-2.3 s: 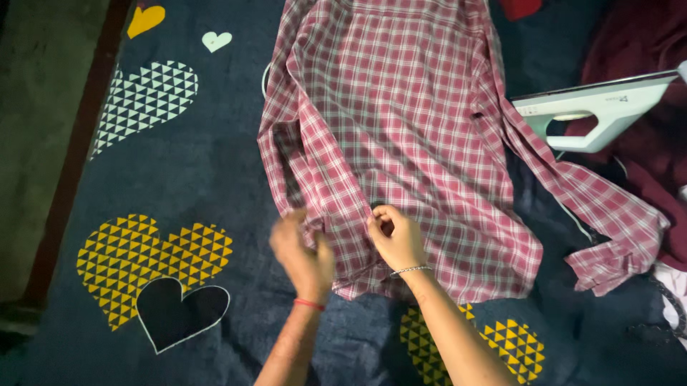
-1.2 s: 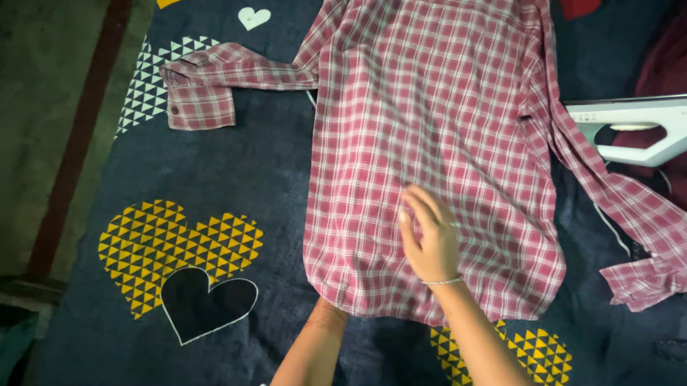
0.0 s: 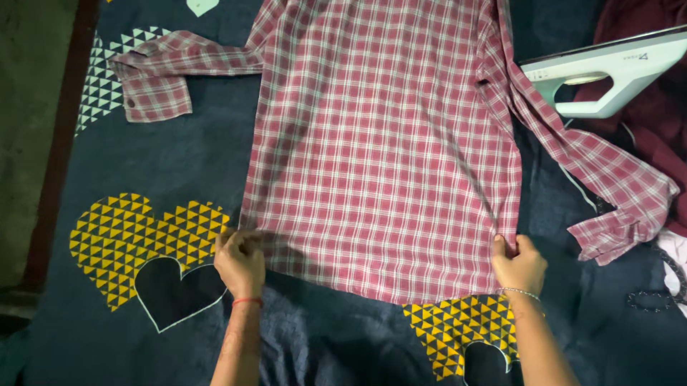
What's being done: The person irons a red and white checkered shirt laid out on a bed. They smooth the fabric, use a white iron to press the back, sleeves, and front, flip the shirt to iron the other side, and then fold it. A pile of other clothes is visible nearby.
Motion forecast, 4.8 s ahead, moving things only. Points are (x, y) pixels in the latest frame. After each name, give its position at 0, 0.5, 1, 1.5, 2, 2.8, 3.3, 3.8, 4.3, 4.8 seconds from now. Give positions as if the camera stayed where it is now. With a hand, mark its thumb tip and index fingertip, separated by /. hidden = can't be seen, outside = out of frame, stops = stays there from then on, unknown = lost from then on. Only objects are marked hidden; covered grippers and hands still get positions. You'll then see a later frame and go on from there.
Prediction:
red and white checkered shirt: (384, 129) (387, 139) (387, 141) (393, 131) (413, 115) (450, 196) (413, 178) (415, 181) (427, 176) (415, 139)
white electric iron: (601, 77) (601, 77) (601, 77) (601, 77) (601, 77) outside hidden outside (498, 173) (480, 150)
left hand: (251, 240)/(256, 231) (255, 161)/(263, 143) (285, 70)/(292, 50) (251, 13)/outside (423, 185)/(419, 159) (552, 226)/(559, 193) (550, 251)/(532, 188) (621, 214)/(620, 201) (532, 158)/(535, 164) (518, 130)/(503, 131)
right hand: (500, 235)/(511, 239) (518, 156)/(529, 163) (479, 89)/(492, 56) (523, 60)/(542, 26) (622, 148)/outside outside unknown

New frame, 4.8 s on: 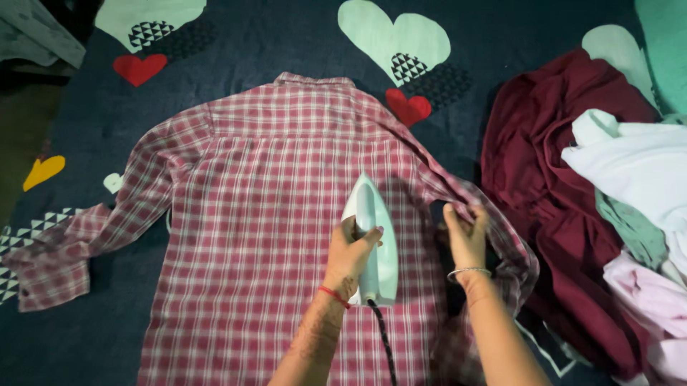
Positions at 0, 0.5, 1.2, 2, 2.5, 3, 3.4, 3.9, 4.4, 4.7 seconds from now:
red and white checkered shirt: (301, 241) (304, 220) (322, 225) stops
white electric iron: (369, 241) (370, 197) (353, 203) (322, 220) (308, 235) (303, 197) (279, 145) (288, 222) (263, 276) (240, 258)
left hand: (381, 226)/(377, 226) (388, 167)/(381, 173) (368, 170)/(362, 178) (334, 197)/(323, 200) (320, 204)/(311, 212) (311, 166)/(303, 172) (279, 111)/(279, 120) (295, 195)/(285, 195) (265, 255)/(263, 262) (243, 225)/(235, 246)
right hand: (449, 205)/(463, 201) (418, 164)/(419, 146) (403, 176)/(408, 152) (369, 176)/(380, 148) (355, 197)/(367, 155) (348, 202)/(348, 173) (347, 203)/(351, 171) (338, 210)/(350, 175) (340, 209)/(349, 176) (334, 220)/(351, 185)

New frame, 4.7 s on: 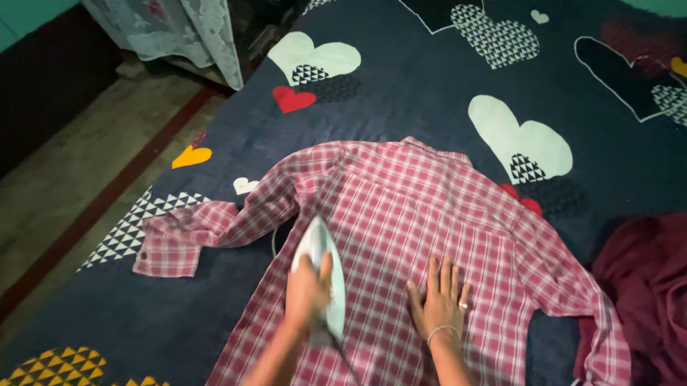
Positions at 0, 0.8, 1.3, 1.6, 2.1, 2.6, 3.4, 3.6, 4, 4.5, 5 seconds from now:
white electric iron: (318, 279) (302, 284) outside (378, 299) outside (391, 330) outside outside (458, 337) outside outside
left hand: (333, 251)/(314, 264) (322, 256)/(300, 264) outside/(328, 372) (404, 284)/(377, 281) outside (415, 313)/(388, 315) (450, 379)/(417, 377) outside (487, 324)/(455, 322) outside outside
right hand: (406, 281)/(435, 256) (399, 356)/(432, 317) (402, 365)/(434, 332) (420, 368)/(442, 335) (427, 361)/(443, 331) outside/(507, 382) outside outside outside outside outside

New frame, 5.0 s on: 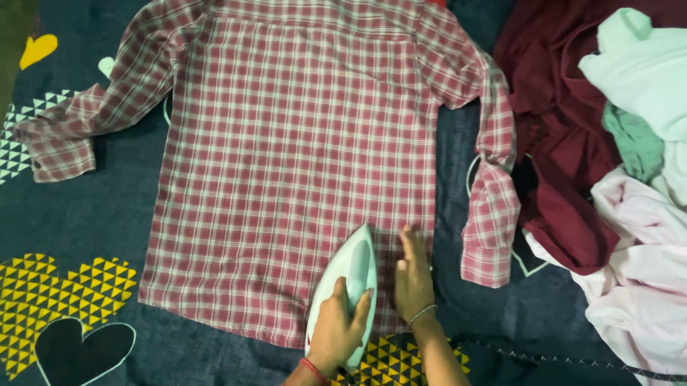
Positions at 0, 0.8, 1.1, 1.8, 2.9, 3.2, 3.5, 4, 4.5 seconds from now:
white electric iron: (343, 298) (259, 276) (240, 242) (186, 265) (163, 241) (212, 235) (248, 288) (312, 281) (482, 363)
left hand: (372, 292)/(355, 294) (295, 269)/(283, 281) (279, 228)/(269, 239) (235, 248)/(226, 259) (198, 221)/(195, 236) (252, 209)/(252, 217) (296, 267)/(284, 275) (333, 241)/(318, 252) (474, 343)/(461, 302)
right hand: (400, 258)/(405, 228) (334, 242)/(342, 213) (323, 250)/(344, 214) (296, 286)/(306, 246) (293, 291)/(304, 250) (308, 282)/(319, 246) (336, 274)/(354, 245) (372, 290)/(402, 260) (484, 339)/(521, 313)

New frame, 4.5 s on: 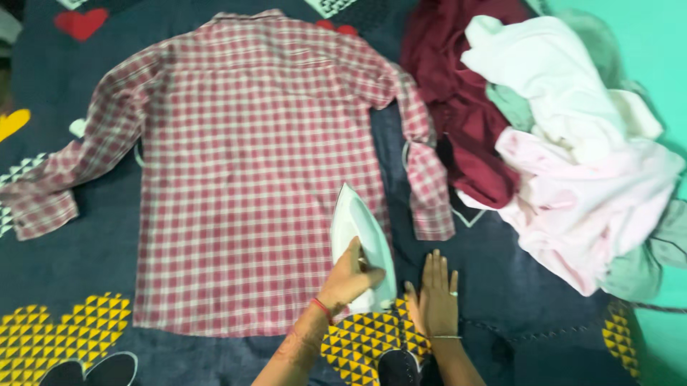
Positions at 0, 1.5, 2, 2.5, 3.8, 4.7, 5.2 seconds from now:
red and white checkered shirt: (255, 166) (255, 166) (255, 166) (255, 166) (239, 165) (238, 194) (254, 186)
white electric iron: (362, 253) (515, 255) (508, 263) stops
left hand: (382, 269)/(373, 245) (519, 294)/(512, 279) (500, 291)/(490, 286) (426, 257)/(408, 223) (334, 99)/(321, 82) (286, 134)/(291, 136) (176, 37)/(205, 19)
right hand: (407, 282)/(430, 254) (517, 291)/(541, 263) (554, 268)/(565, 247) (585, 166)/(580, 143) (343, 202)/(345, 185) (344, 156)/(344, 148) (296, 169)/(320, 125)

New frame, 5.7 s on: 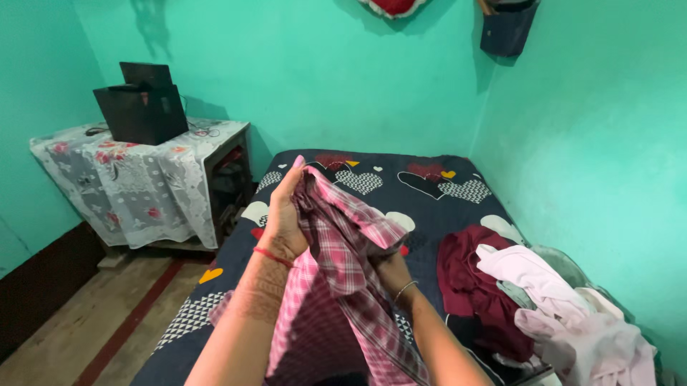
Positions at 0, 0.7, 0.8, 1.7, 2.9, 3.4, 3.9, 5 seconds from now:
red and white checkered shirt: (338, 279) (380, 292) (382, 292) (368, 279) (358, 322) (357, 308) (354, 285) (355, 307)
left hand: (300, 170)/(314, 179) (264, 186)/(266, 167) (256, 182)/(262, 160) (220, 182)/(230, 161) (306, 258)/(304, 258) (314, 236)/(309, 240) (327, 246)/(324, 234) (291, 312)/(281, 312)
right hand: (371, 253)/(374, 238) (481, 163)/(496, 159) (479, 172)/(498, 166) (474, 226)/(483, 214) (407, 268)/(406, 274) (398, 239)/(403, 245) (374, 249)/(380, 237) (422, 314)/(433, 323)

